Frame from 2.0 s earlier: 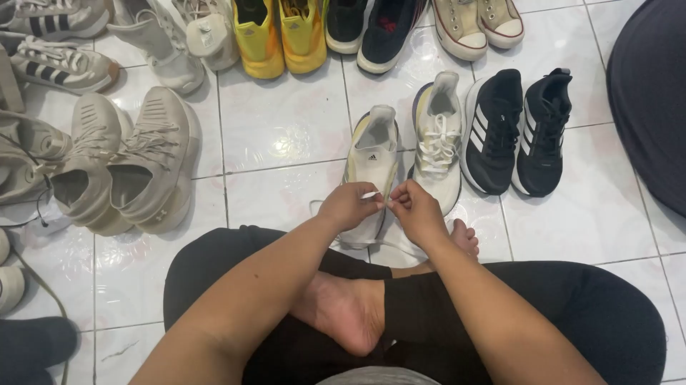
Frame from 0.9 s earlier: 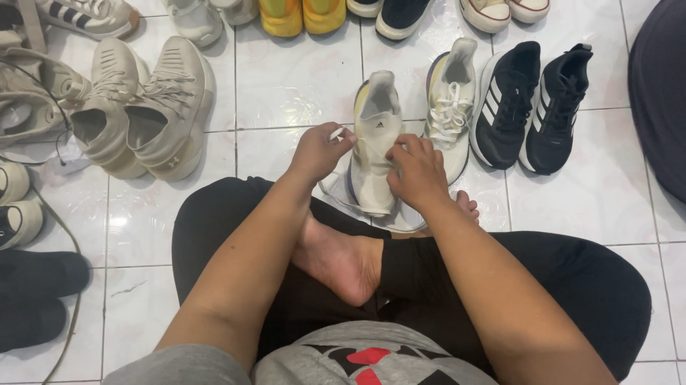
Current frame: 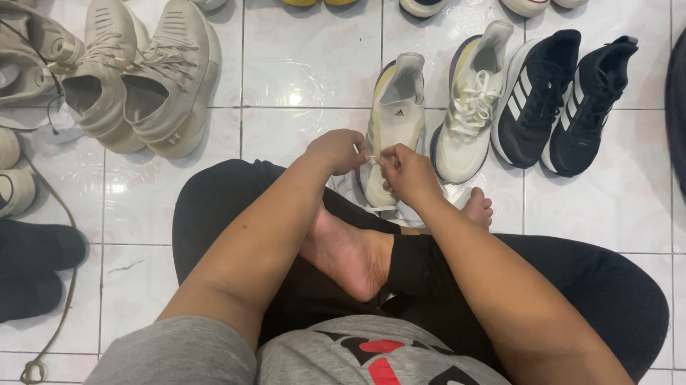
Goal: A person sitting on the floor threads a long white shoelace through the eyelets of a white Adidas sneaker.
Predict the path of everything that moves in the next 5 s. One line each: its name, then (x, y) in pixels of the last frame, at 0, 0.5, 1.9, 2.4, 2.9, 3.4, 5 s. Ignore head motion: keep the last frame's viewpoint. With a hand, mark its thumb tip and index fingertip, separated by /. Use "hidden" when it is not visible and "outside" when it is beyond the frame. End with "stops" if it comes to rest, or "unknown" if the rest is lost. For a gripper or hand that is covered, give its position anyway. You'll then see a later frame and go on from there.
white Adidas sneaker: (394, 128) (396, 131) (395, 133) (391, 128) (391, 128) (391, 128) (327, 26)
long white shoelace: (375, 203) (377, 208) (419, 179) (413, 182) (410, 177) (410, 178) hidden
left hand: (363, 157)/(362, 157) (365, 153)/(362, 156) (373, 136)/(367, 132) (405, 128)/(401, 130) (399, 121)/(399, 121) (398, 119)/(402, 122) (329, 39)/(322, 37)
right hand: (383, 164)/(383, 156) (386, 162)/(382, 155) (447, 113)/(442, 114) (410, 126)/(416, 113) (413, 123)/(421, 120) (407, 123)/(410, 120) unknown

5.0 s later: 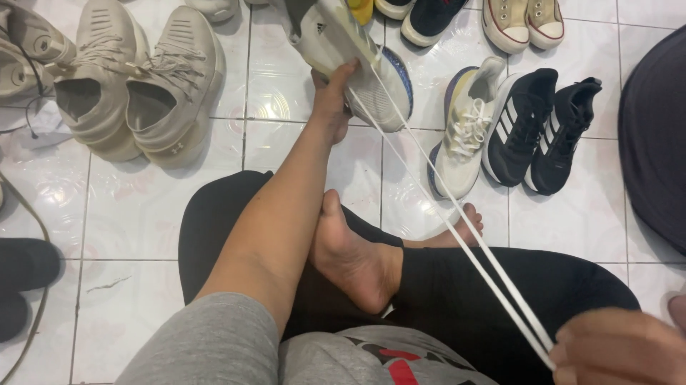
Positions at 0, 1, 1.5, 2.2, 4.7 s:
white Adidas sneaker: (352, 53) (407, 92) (360, 51) (378, 67) (382, 134)
long white shoelace: hidden (415, 165) (401, 178) (410, 183) (486, 240)
left hand: (351, 65)/(335, 61) (375, 88)/(389, 74) (363, 73)/(325, 43) (370, 85)/(364, 54) (395, 138)/(346, 132)

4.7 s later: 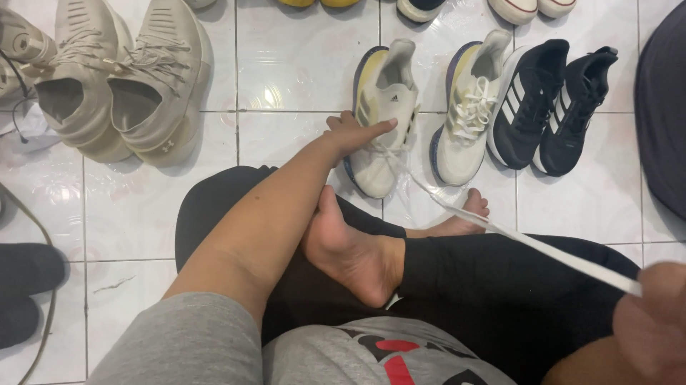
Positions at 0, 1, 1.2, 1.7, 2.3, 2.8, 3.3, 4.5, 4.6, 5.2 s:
long white shoelace: (493, 227) (474, 232) (433, 231) (403, 194) (383, 171) (371, 174) (367, 171) (377, 177) (379, 177) (385, 155)
left hand: (396, 120)/(345, 115) (352, 114)/(342, 123) (362, 119)/(347, 132) (379, 115)/(366, 121) (358, 123)/(360, 133) (346, 131)/(344, 133) (354, 133)/(351, 136) (378, 123)/(366, 94) (376, 122)/(376, 94) (366, 121)/(369, 113)
right hand: outside (614, 285)/(611, 293) (573, 304)/(511, 307) (427, 195)/(420, 189) (382, 137)/(388, 137) (379, 135)/(374, 127) (378, 139)/(369, 127) (379, 132)/(379, 129) (388, 124)/(387, 123) unknown

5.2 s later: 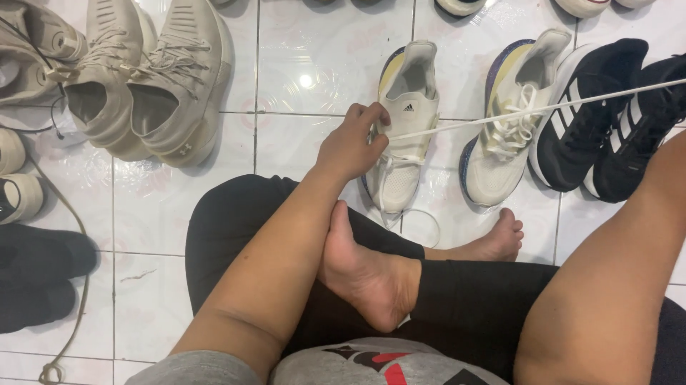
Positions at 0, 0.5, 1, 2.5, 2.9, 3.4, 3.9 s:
long white shoelace: (401, 172) (407, 150) (389, 164) (392, 162) (388, 161) (385, 164) (395, 157)
left hand: (379, 139)/(384, 129) (379, 136)/(387, 129) (373, 136)/(389, 124) (382, 149)/(375, 154) (377, 149)/(377, 151) (377, 144)/(376, 146) (387, 135)/(386, 133)

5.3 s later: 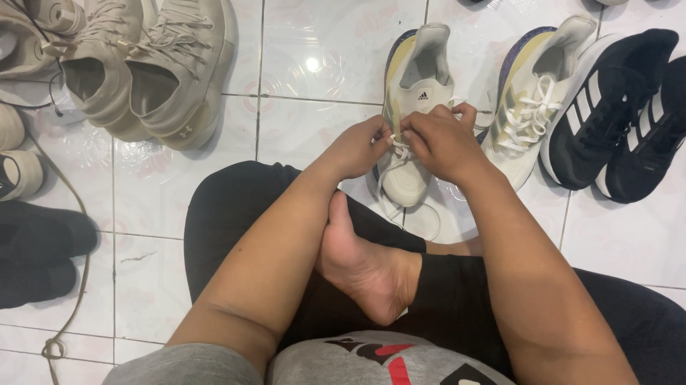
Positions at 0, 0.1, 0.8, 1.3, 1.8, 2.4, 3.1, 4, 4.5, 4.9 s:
white Adidas sneaker: (416, 111) (416, 110) (413, 114) (405, 113) (406, 110) (408, 109) (405, 109) (406, 104) (405, 107) (402, 109)
long white shoelace: (399, 150) (400, 149) (411, 151) (408, 133) (399, 139) (398, 142) (386, 142) (384, 137) (383, 140) (390, 140)
left hand: (389, 141)/(389, 143) (386, 136)/(386, 137) (387, 121)/(394, 121) (369, 112)/(388, 106) (385, 140)/(394, 136) (389, 133)/(391, 135) (370, 125)/(367, 130) (374, 133)/(379, 136) (372, 111)/(365, 122) (377, 117)/(378, 110)
right hand: (407, 133)/(404, 135) (407, 133)/(405, 137) (427, 106)/(433, 104) (463, 90)/(466, 95) (411, 143)/(414, 140) (410, 142)/(409, 143) (400, 144)/(397, 137) (392, 127)/(392, 127) (396, 130)/(394, 131) (407, 129)/(403, 135)

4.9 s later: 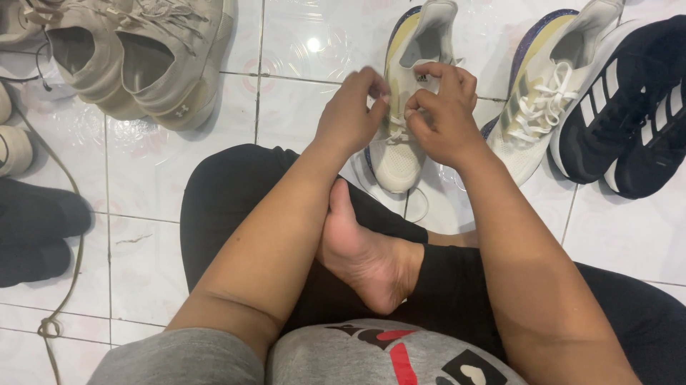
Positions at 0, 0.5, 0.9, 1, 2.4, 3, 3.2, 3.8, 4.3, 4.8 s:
long white shoelace: (398, 126) (417, 120) (405, 130) (392, 138) hidden (453, 130) (451, 130) (442, 128) (436, 128) (427, 124)
left hand: (385, 101)/(387, 94) (383, 102)/(397, 109) (384, 80)/(405, 71) (378, 72)/(399, 56) (424, 122)/(436, 109) (424, 129)/(440, 109) (420, 134)/(440, 108) (417, 129)/(438, 114) (422, 121)/(433, 111) (409, 115)/(420, 109)
right hand: (416, 115)/(411, 121) (452, 88)/(461, 100) (429, 126)/(423, 117) (403, 156)/(390, 143) unknown

